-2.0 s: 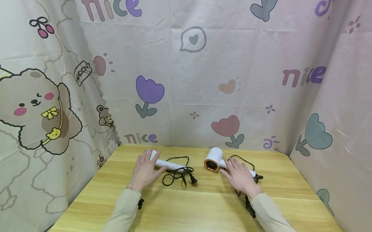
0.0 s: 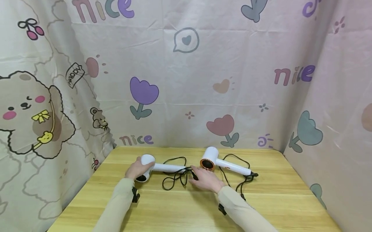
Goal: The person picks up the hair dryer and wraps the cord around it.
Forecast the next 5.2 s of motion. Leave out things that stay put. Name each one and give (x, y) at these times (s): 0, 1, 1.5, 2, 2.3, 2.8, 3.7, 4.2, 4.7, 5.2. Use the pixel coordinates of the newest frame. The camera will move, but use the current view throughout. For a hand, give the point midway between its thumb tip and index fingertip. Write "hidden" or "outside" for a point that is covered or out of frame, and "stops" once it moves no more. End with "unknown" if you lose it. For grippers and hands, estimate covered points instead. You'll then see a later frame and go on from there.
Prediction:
white hair dryer with black cord: (160, 168) (162, 155) (166, 151) (171, 156) (170, 158) (170, 161) (170, 162) (171, 159) (172, 159) (169, 155)
left hand: (142, 162) (145, 152) (148, 148) (155, 150) (155, 151) (155, 154) (154, 157) (154, 154) (155, 154) (152, 152)
right hand: (186, 175) (191, 164) (197, 151) (195, 154) (195, 163) (192, 165) (192, 166) (195, 163) (195, 161) (194, 153)

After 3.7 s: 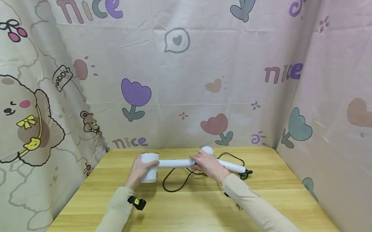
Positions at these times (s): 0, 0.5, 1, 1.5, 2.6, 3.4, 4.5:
white hair dryer with black cord: (165, 164) (165, 160) (167, 160) (164, 156) (164, 158) (164, 165) (163, 154)
left hand: (148, 159) (148, 156) (150, 156) (146, 155) (147, 157) (147, 158) (145, 151)
right hand: (187, 166) (190, 163) (190, 161) (189, 153) (191, 161) (190, 165) (187, 154)

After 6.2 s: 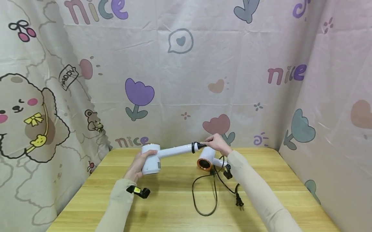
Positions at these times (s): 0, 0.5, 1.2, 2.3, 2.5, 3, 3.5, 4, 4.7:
white hair dryer with black cord: (166, 153) (171, 155) (170, 153) (160, 141) (159, 141) (167, 147) (169, 153) (168, 158) (169, 155)
left hand: (149, 150) (154, 150) (153, 149) (141, 142) (142, 142) (151, 148) (152, 150) stops

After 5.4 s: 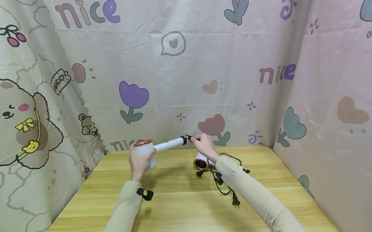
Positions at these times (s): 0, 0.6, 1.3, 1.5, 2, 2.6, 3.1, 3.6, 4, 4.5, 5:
white hair dryer with black cord: (160, 147) (155, 143) (155, 143) (157, 145) (165, 150) (167, 156) (168, 155) (166, 154) (165, 151) (163, 147) (162, 144)
left hand: (140, 146) (136, 146) (139, 147) (141, 149) (149, 152) (150, 151) (150, 151) (148, 151) (145, 149) (143, 146) (144, 145)
right hand: (187, 140) (188, 144) (193, 149) (195, 146) (197, 131) (196, 128) (192, 130) (191, 137) (190, 139) (190, 143) (190, 149)

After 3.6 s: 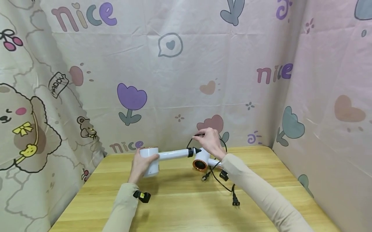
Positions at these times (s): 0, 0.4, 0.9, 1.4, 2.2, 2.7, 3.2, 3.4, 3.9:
white hair dryer with black cord: (165, 155) (164, 153) (161, 148) (161, 146) (162, 145) (163, 147) (168, 153) stops
left hand: (146, 153) (144, 151) (142, 148) (143, 147) (145, 147) (149, 148) (153, 153) (153, 152) (155, 152)
right hand: (189, 138) (188, 140) (189, 144) (189, 150) (192, 150) (195, 150) (197, 137) (196, 134) (193, 133)

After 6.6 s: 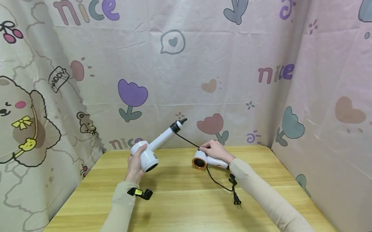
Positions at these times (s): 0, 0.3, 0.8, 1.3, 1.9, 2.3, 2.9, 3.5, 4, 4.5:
white hair dryer with black cord: (156, 143) (154, 143) (169, 153) (171, 157) (172, 156) (176, 158) (173, 153) (166, 148) stops
left hand: (138, 147) (138, 147) (154, 154) (155, 154) (157, 152) (160, 153) (156, 150) (148, 148) stops
right hand: (196, 150) (205, 148) (207, 140) (206, 132) (201, 128) (200, 130) (199, 134) (195, 149) (193, 156) (199, 158)

